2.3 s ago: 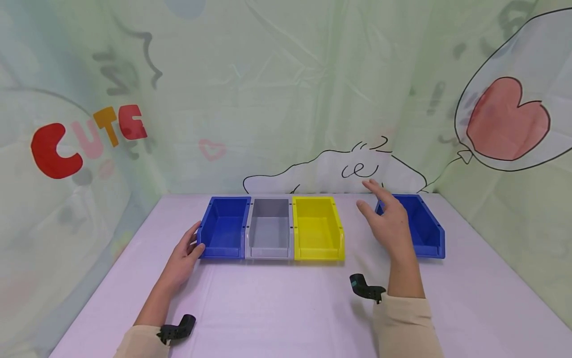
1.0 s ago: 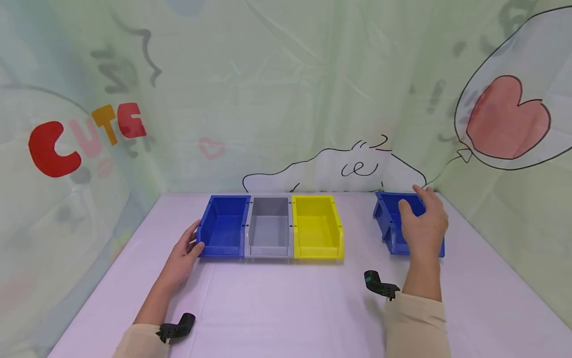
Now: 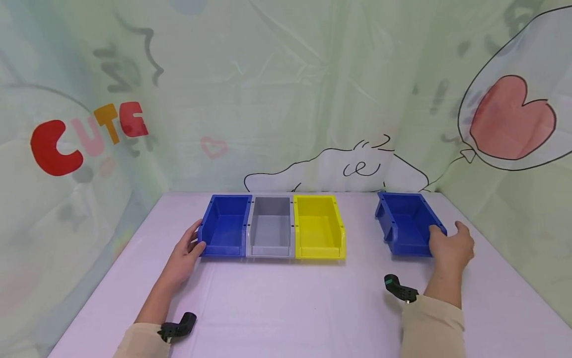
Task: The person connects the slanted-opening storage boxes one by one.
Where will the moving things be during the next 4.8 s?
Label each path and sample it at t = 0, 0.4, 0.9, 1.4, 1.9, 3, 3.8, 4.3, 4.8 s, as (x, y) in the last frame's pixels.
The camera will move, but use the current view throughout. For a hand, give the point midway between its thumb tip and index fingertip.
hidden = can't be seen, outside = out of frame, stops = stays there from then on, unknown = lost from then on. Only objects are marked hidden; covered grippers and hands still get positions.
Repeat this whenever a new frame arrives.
blue slanted-opening storage box: (411, 224) (411, 224) (410, 224) (410, 223) (411, 222) (417, 208) (412, 196) (406, 189) (392, 188)
right hand: (462, 223) (454, 223) (454, 222) (456, 224) (453, 224) (460, 211) (456, 200) (451, 195) (435, 193)

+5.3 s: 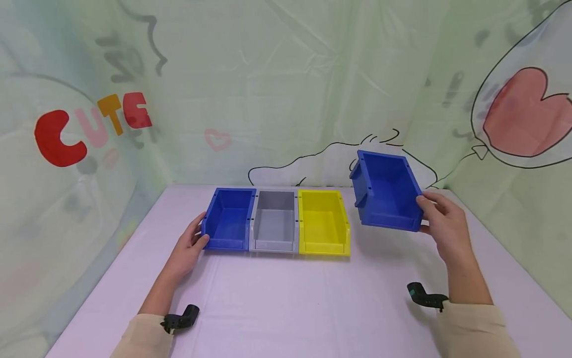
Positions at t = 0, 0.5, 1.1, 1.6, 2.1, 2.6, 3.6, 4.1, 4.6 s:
blue slanted-opening storage box: (387, 190) (381, 202) (379, 208) (378, 208) (378, 211) (377, 211) (377, 211) (377, 212) (375, 217)
right hand: (431, 195) (422, 202) (419, 206) (418, 207) (416, 209) (420, 204) (364, 214) (362, 219) (360, 223)

